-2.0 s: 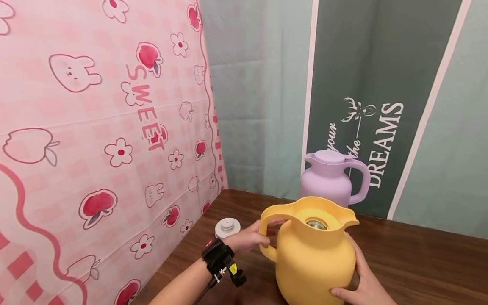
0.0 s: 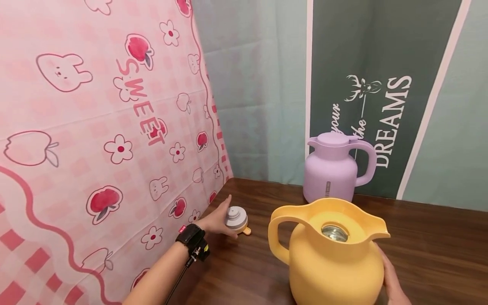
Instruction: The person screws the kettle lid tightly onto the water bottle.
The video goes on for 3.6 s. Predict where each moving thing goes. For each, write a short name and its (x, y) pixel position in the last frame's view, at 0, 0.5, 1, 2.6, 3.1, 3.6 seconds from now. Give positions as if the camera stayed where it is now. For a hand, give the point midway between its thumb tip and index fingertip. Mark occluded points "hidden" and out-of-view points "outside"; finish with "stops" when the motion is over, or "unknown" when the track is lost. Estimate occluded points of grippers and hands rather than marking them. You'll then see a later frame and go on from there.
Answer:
yellow and white kettle lid: (236, 219) (236, 220) (236, 219) (301, 173) (333, 210) (340, 218)
left hand: (239, 217) (237, 221) (239, 221) (305, 169) (353, 207) (364, 224)

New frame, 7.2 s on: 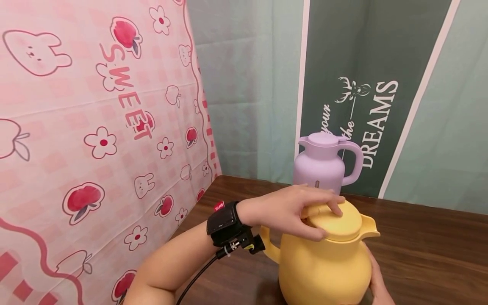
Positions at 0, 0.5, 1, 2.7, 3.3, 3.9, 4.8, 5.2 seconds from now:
left hand: (340, 231) (348, 229) (350, 230) (346, 224) (346, 226) (345, 229) (353, 219) (352, 228)

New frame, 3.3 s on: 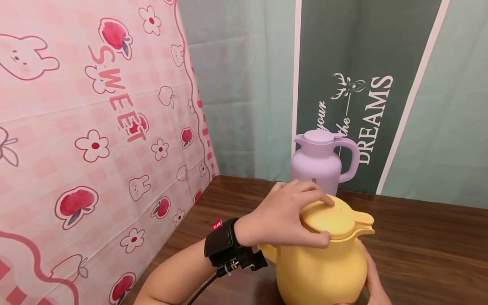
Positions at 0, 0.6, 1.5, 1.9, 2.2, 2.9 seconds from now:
left hand: (339, 225) (338, 227) (346, 218) (345, 226) (344, 227) (339, 223)

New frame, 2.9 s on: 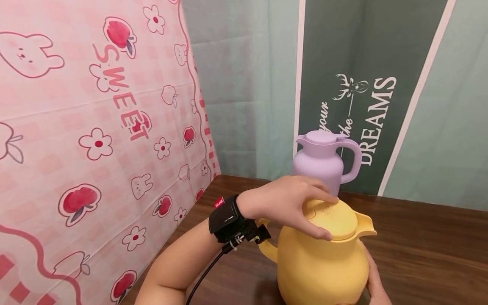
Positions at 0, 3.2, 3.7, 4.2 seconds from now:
left hand: (341, 223) (284, 231) (291, 259) (299, 222)

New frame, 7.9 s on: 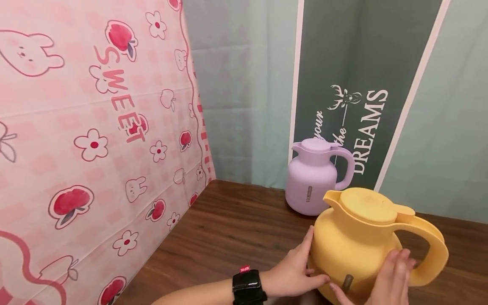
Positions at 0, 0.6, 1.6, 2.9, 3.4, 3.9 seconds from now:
yellow thermos kettle: (356, 249) (371, 230) (390, 208) (393, 196) (393, 196) hidden
yellow and white kettle lid: (368, 206) (385, 186) (405, 168) (409, 157) (408, 157) hidden
left hand: (327, 251) (346, 237) (361, 239) (359, 245) unknown
right hand: (372, 271) (388, 240) (406, 213) (412, 198) (414, 197) unknown

